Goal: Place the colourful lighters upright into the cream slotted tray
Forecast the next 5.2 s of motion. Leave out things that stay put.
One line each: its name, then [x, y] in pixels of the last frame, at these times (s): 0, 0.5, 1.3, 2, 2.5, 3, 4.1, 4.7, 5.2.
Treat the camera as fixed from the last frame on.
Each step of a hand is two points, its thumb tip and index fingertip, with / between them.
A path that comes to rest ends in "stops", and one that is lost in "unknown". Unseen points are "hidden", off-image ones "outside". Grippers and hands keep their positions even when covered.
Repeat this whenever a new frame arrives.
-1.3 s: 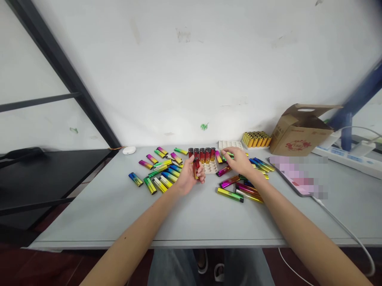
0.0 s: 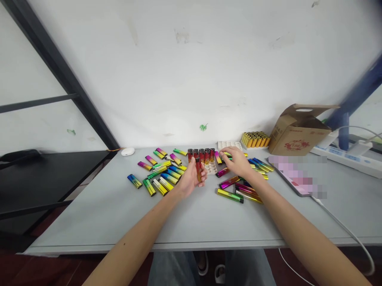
red and gold lighter: [199, 170] [202, 169] [217, 154] [211, 155] stops
left hand: [196, 157]/[203, 169] [211, 166]/[211, 170] [209, 168]/[208, 166] [207, 174]/[211, 169] [207, 173]/[210, 172] [205, 172]/[208, 164] [214, 183]/[213, 172] [209, 179]/[211, 170] [210, 184]/[209, 169]
right hand: [221, 153]/[219, 155] [210, 162]/[207, 160] [221, 149]/[222, 147] [218, 157]/[212, 149] [233, 160]/[231, 152] [236, 162]/[231, 161] [218, 174]/[211, 172] [217, 173]/[212, 168] [219, 172]/[215, 171]

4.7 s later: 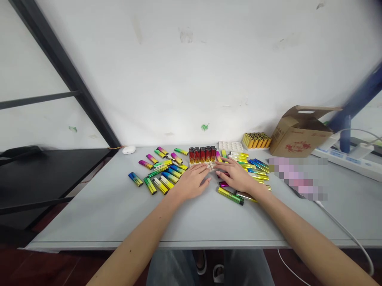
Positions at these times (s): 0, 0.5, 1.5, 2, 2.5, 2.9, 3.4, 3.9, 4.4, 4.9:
magenta and gold lighter: [225, 172] [225, 172] [225, 172] [223, 175] [222, 172] [222, 169] [225, 161] [230, 161] stops
left hand: [210, 179]/[212, 170] [211, 184]/[209, 169] [202, 177]/[204, 170] stops
right hand: [218, 173]/[212, 168] [220, 172]/[215, 171] [228, 151]/[225, 150] [225, 175]/[219, 174] unknown

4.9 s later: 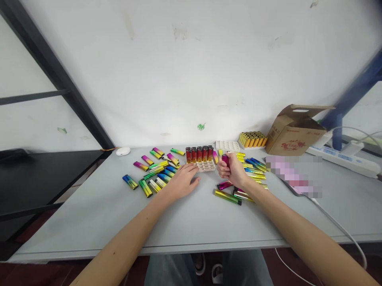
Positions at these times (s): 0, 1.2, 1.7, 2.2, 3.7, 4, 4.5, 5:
magenta and gold lighter: [226, 163] [206, 166] [186, 160] [185, 162] [191, 159] [189, 156] stops
magenta and gold lighter: [225, 185] [225, 185] [225, 185] [225, 185] [225, 185] [226, 184] [219, 167] [221, 164]
left hand: [199, 178]/[201, 170] [207, 174]/[210, 169] [193, 163]/[187, 164] [188, 164]/[188, 162] [189, 164]/[191, 150] [195, 169]/[199, 163] [198, 171]/[202, 172] [201, 172]/[204, 176]
right hand: [222, 155]/[227, 164] [209, 164]/[203, 157] [218, 154]/[213, 154] [214, 158]/[211, 160] [224, 165]/[219, 162] [226, 187]/[223, 183] [215, 171]/[212, 166] [222, 151]/[209, 156]

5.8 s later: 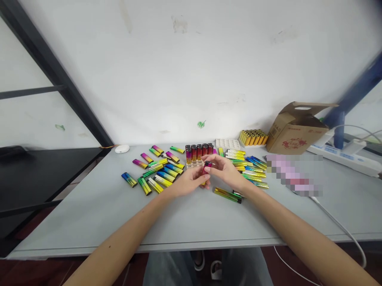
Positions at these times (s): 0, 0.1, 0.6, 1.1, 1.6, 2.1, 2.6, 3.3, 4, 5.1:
magenta and gold lighter: [206, 172] [204, 173] [188, 166] [187, 167] [189, 167] [190, 168] [194, 166] [200, 167] [193, 154] [196, 154]
left hand: [212, 175]/[213, 176] [211, 173]/[210, 177] [185, 151]/[191, 168] [188, 158]/[189, 169] [189, 160]/[191, 168] [190, 158]/[192, 170] [197, 159]/[197, 164] [207, 170]/[210, 168] [177, 152]/[183, 153] [198, 177]/[202, 169]
right hand: [207, 167]/[206, 163] [209, 161]/[205, 159] [222, 148]/[217, 153] [229, 146]/[221, 150] [229, 146]/[220, 149] [228, 145]/[219, 151] [226, 145]/[217, 152] [207, 164]/[203, 159] [201, 154]/[198, 151] [227, 163]/[223, 161]

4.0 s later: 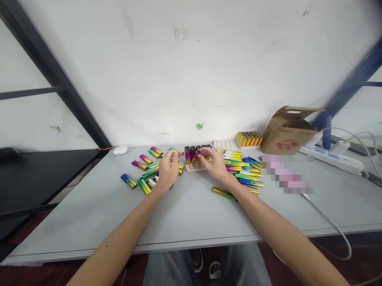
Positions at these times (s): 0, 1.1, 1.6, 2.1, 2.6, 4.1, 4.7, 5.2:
magenta and gold lighter: [225, 170] [225, 170] [226, 168] [221, 158] [219, 155] [194, 163] [189, 167] [188, 167]
left hand: [177, 153]/[183, 154] [198, 178]/[201, 170] [198, 177]/[201, 172] [197, 176]/[201, 172] [198, 178]/[201, 175] [201, 165]/[201, 168] [187, 157]/[189, 168] [187, 160]/[189, 167]
right hand: [200, 156]/[198, 152] [225, 163]/[221, 162] [225, 170]/[220, 170] [220, 154]/[215, 152] [217, 145]/[213, 148] [205, 155]/[200, 152] [217, 145]/[207, 151] [219, 144]/[207, 150]

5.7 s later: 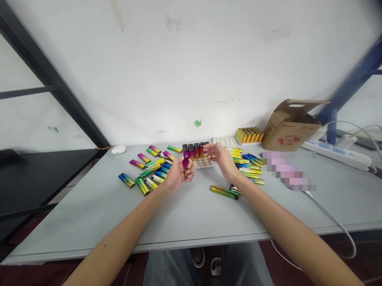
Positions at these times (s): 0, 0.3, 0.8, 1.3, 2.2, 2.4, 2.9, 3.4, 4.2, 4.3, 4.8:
magenta and gold lighter: [186, 167] [189, 166] [192, 167] [194, 167] [197, 152] stops
magenta and gold lighter: [169, 156] [169, 156] [169, 156] [169, 156] [169, 156] [169, 156] [169, 156] [169, 156] [171, 157] [171, 157] [176, 145]
left hand: [185, 157]/[188, 167] [189, 157]/[194, 166] [198, 161]/[201, 166] [202, 167]/[205, 172] [198, 171]/[201, 170] [200, 179]/[204, 173] [199, 178]/[202, 175] [198, 179]/[199, 178] [176, 161]/[179, 159] [176, 160]/[179, 158] [182, 158]/[186, 147]
right hand: [216, 141]/[205, 148] [216, 140]/[205, 148] [202, 155]/[197, 154] [198, 162]/[195, 156] [204, 153]/[202, 149] [204, 153]/[201, 149] [204, 154]/[198, 149] [205, 157]/[199, 147] [206, 157]/[200, 148] [206, 157]/[201, 148] [202, 152]/[197, 154]

